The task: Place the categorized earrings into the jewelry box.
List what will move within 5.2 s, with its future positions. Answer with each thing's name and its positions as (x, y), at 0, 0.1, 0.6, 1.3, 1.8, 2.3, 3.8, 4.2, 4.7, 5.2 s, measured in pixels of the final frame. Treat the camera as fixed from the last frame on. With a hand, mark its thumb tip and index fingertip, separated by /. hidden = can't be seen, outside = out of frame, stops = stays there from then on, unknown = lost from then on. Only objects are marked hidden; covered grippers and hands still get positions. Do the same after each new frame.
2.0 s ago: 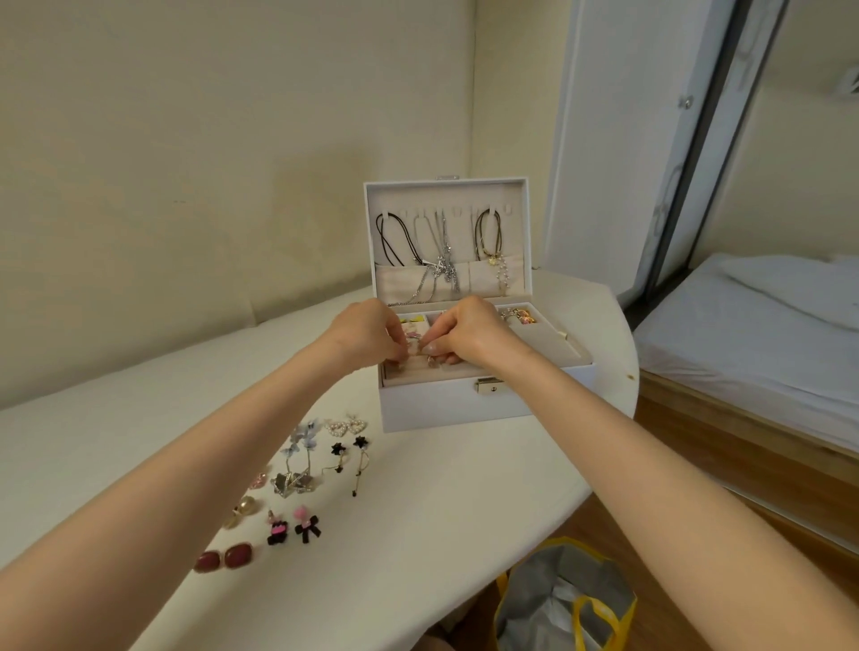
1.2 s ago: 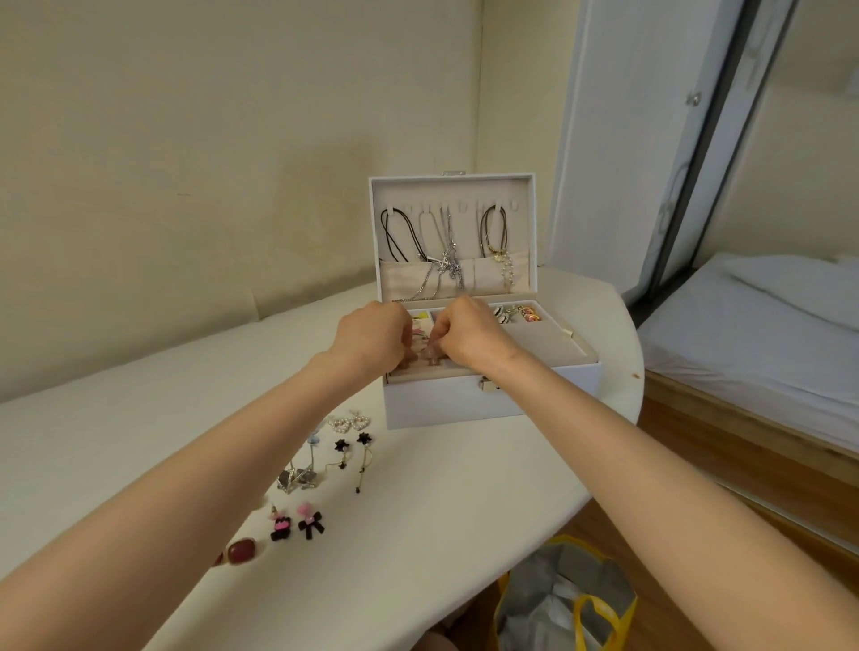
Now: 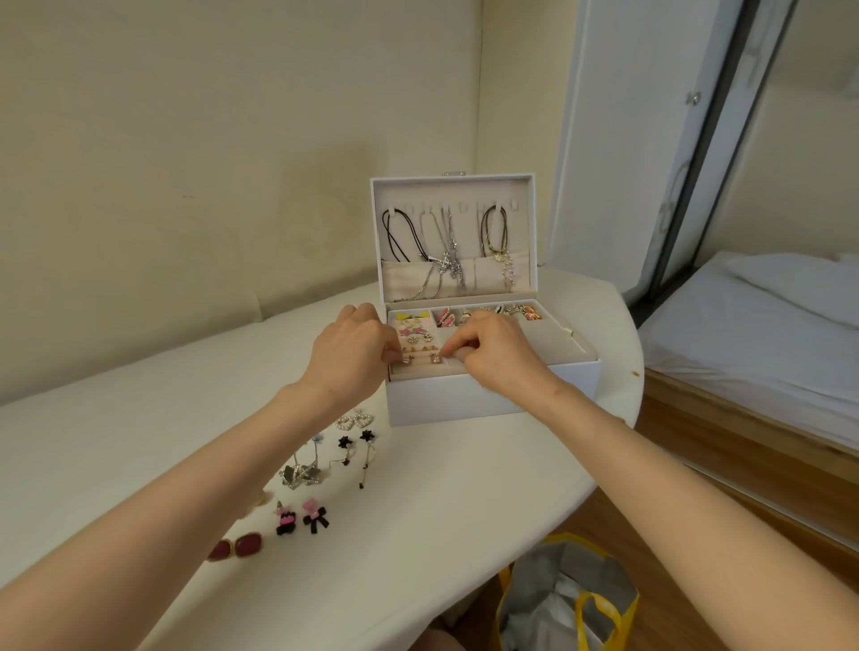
beige tray cover panel: (548, 344) (548, 344) (548, 344) (511, 345) (509, 313) (382, 323) (341, 310) stops
pearl heart earring: (364, 419) (364, 419) (364, 419) (364, 419) (364, 419) (364, 419) (364, 419) (364, 419) (364, 419) (363, 401)
left hand: (394, 344)/(402, 343) (397, 348)/(406, 348) (401, 348)/(418, 341) (418, 399)/(432, 391) (490, 402)/(510, 362) (457, 389)/(490, 344) (392, 394)/(411, 352) (377, 377)/(378, 371) (349, 403)/(341, 390) (350, 385)/(349, 386)
right hand: (462, 344)/(439, 346) (464, 345)/(438, 349) (464, 345)/(431, 345) (564, 326)/(565, 315) (573, 279)/(568, 273) (527, 375)/(533, 352) (483, 368)/(505, 352) (433, 379)/(426, 368) (362, 400)/(356, 398) (373, 400)/(368, 398)

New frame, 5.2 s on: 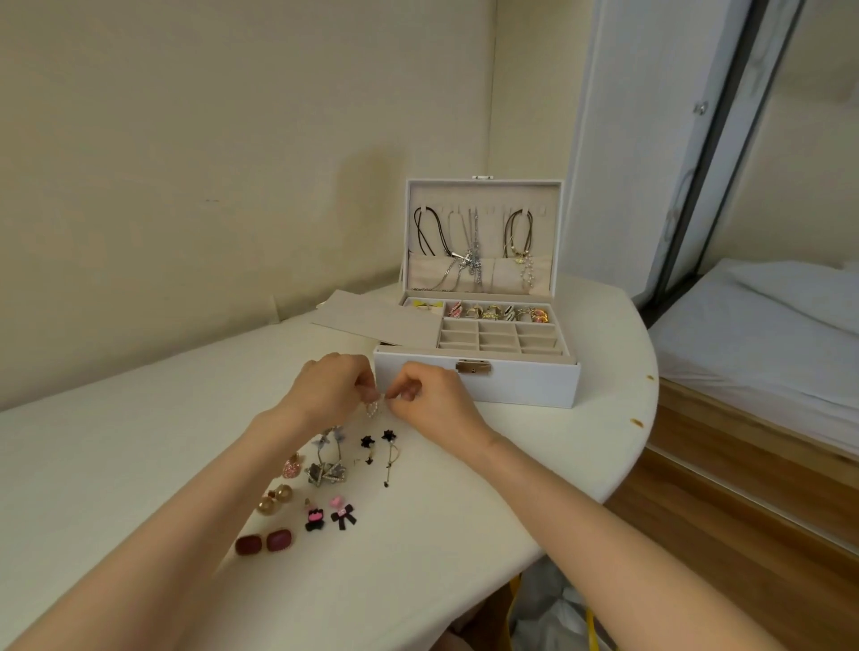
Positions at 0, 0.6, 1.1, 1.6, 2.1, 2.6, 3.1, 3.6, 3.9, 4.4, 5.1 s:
pearl heart earring: (372, 407) (401, 395) (409, 386) (438, 343) (453, 317) (453, 318) (452, 318) (449, 324) hidden hidden hidden
pearl heart earring: (384, 401) (414, 391) (419, 382) (468, 330) (469, 317) (465, 322) (460, 326) (459, 325) (463, 325) hidden hidden
left hand: (370, 385)/(369, 386) (406, 380)/(409, 387) (409, 369)/(414, 376) (447, 328)/(432, 331) (448, 314)/(452, 309) (452, 316)/(450, 305) (446, 319)/(447, 308) (440, 308)/(449, 311) (448, 303)/(457, 303) (455, 312)/(452, 307) (429, 303)/(439, 301)
right hand: (394, 400)/(389, 399) (417, 387)/(419, 386) (418, 375)/(416, 373) (462, 324)/(472, 323) (472, 315)/(473, 308) (455, 321)/(457, 316) (456, 323)/(458, 316) (469, 320)/(455, 317) (481, 315)/(461, 315) (475, 321)/(461, 321) (480, 304)/(451, 304)

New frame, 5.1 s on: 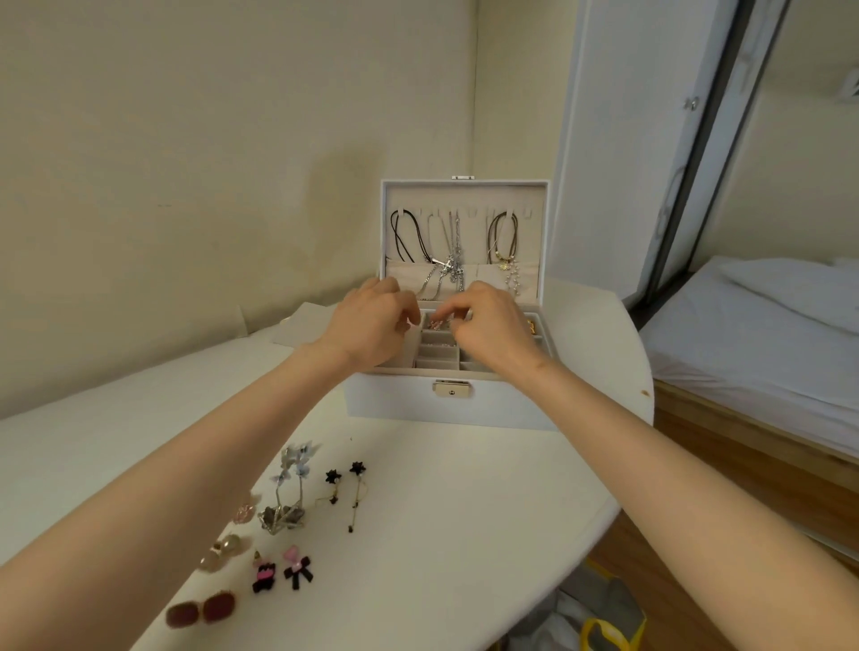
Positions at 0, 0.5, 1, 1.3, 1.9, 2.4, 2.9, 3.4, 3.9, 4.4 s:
white jewelry box: (460, 313) (460, 313) (460, 313) (460, 313) (460, 310) (459, 312) (473, 333) stops
short black flower earring: (333, 483) (333, 483) (350, 475) (361, 462) (417, 403) (447, 384) (477, 364) (508, 345) (491, 363) (486, 371)
long black flower earring: (357, 487) (357, 487) (364, 486) (381, 480) (493, 383) (497, 403) (525, 435) (541, 346) (520, 345) (499, 359)
left hand: (405, 316)/(416, 313) (338, 469)/(339, 458) (357, 466)/(350, 453) (361, 447)/(350, 440) (416, 390)/(418, 356) (417, 372)/(427, 354) (438, 400)/(444, 388) (498, 349)/(501, 336) (489, 365)/(487, 353) (458, 324)/(461, 321)
right hand: (460, 317)/(429, 316) (359, 449)/(345, 447) (364, 460)/(361, 455) (391, 458)/(377, 451) (507, 381)/(493, 390) (528, 374)/(505, 379) (522, 404)/(515, 405) (552, 332)/(542, 320) (533, 325)/(525, 314) (499, 346)/(495, 339)

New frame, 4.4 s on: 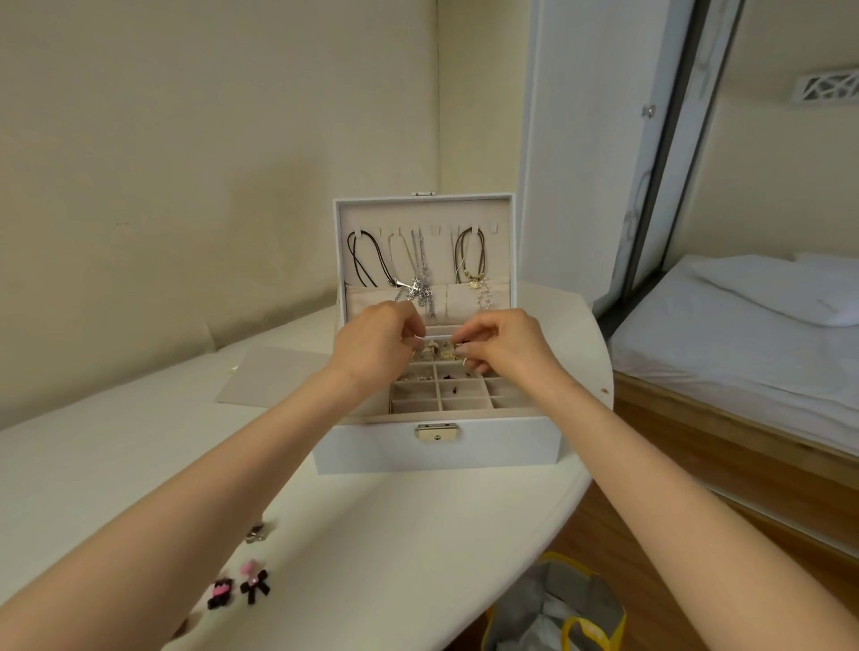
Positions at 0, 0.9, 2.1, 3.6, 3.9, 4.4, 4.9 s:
left hand: (418, 332)/(421, 328) (413, 345)/(421, 343) (413, 354)/(436, 352) (411, 372)/(456, 354) (400, 365)/(434, 341) (378, 366)/(407, 354) (302, 434)/(295, 446)
right hand: (459, 351)/(454, 345) (471, 362)/(465, 348) (466, 354)/(464, 354) (499, 352)/(464, 364) (500, 351)/(462, 361) (486, 340)/(453, 350) (340, 438)/(315, 442)

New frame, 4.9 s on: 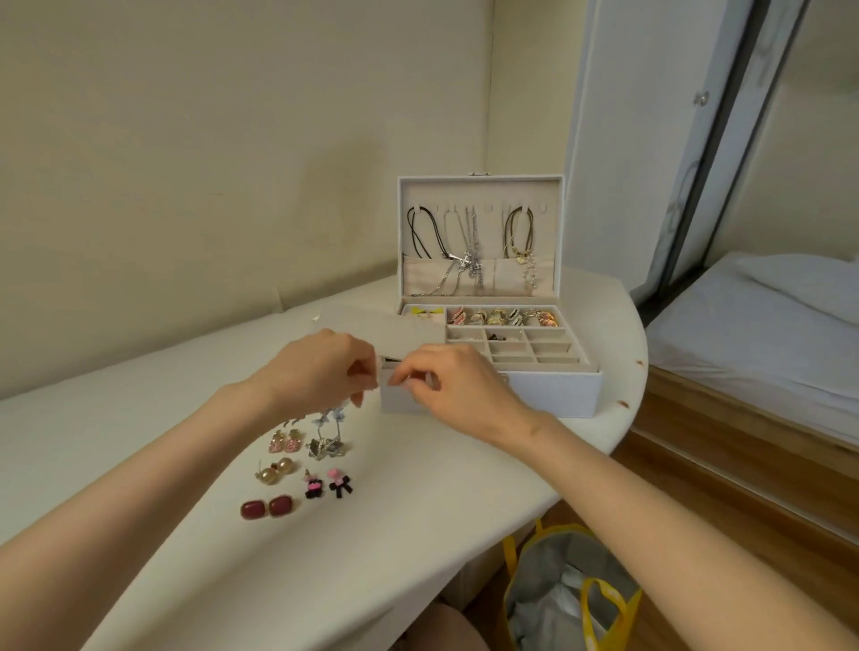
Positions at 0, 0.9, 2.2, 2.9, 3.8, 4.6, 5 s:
blue flower dangle earring: (321, 420) (341, 414) (437, 361) (541, 306) (531, 314) (545, 336) (540, 336)
blue flower dangle earring: (338, 416) (368, 402) (456, 360) (574, 303) (556, 307) (559, 335) (552, 336)
left hand: (376, 374)/(370, 383) (351, 399)/(350, 400) (441, 340)/(440, 339) (542, 295)/(542, 290) (507, 312)/(518, 312) (502, 329)/(546, 314) (506, 330)/(539, 315)
right hand: (409, 377)/(388, 380) (369, 400)/(363, 389) (465, 356)/(462, 347) (583, 289)/(582, 283) (558, 298)/(560, 292) (583, 318)/(559, 326) (585, 321)/(553, 328)

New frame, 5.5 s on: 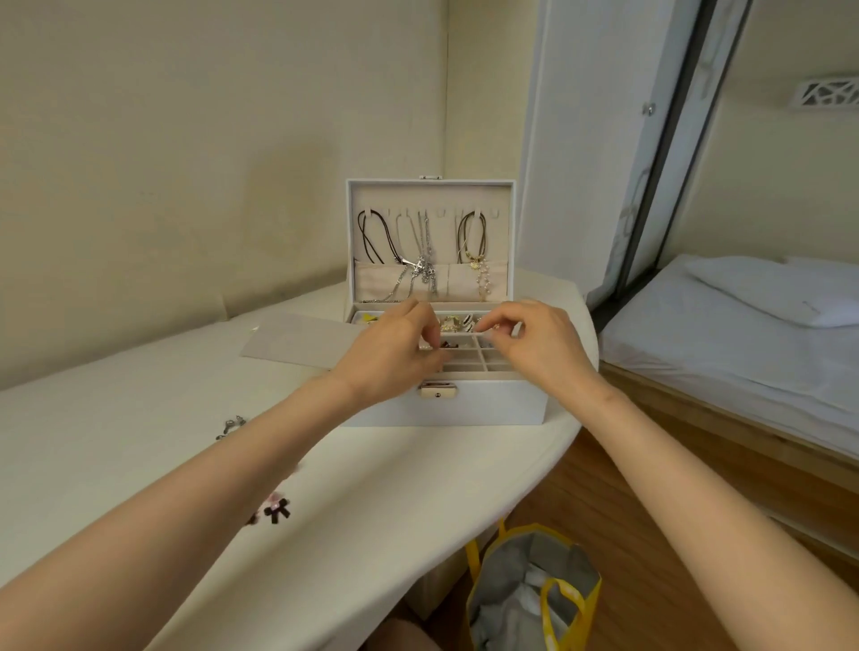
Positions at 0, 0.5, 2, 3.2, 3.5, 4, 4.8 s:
chunky silver earring: (252, 471) (252, 471) (323, 450) (362, 373) (405, 351) (412, 357) (409, 361)
chunky silver earring: (282, 466) (282, 466) (348, 451) (380, 390) (431, 339) (429, 352) (425, 359)
left hand: (446, 349)/(435, 342) (312, 441)/(302, 433) (330, 456)/(322, 450) (364, 379)/(362, 372) (406, 344)/(408, 334) (408, 355)/(415, 355) (385, 326)/(399, 329)
right hand: (491, 330)/(473, 328) (361, 427)/(351, 428) (348, 462)/(340, 442) (381, 398)/(372, 382) (430, 345)/(434, 334) (425, 348)/(427, 342) (430, 344)/(427, 342)

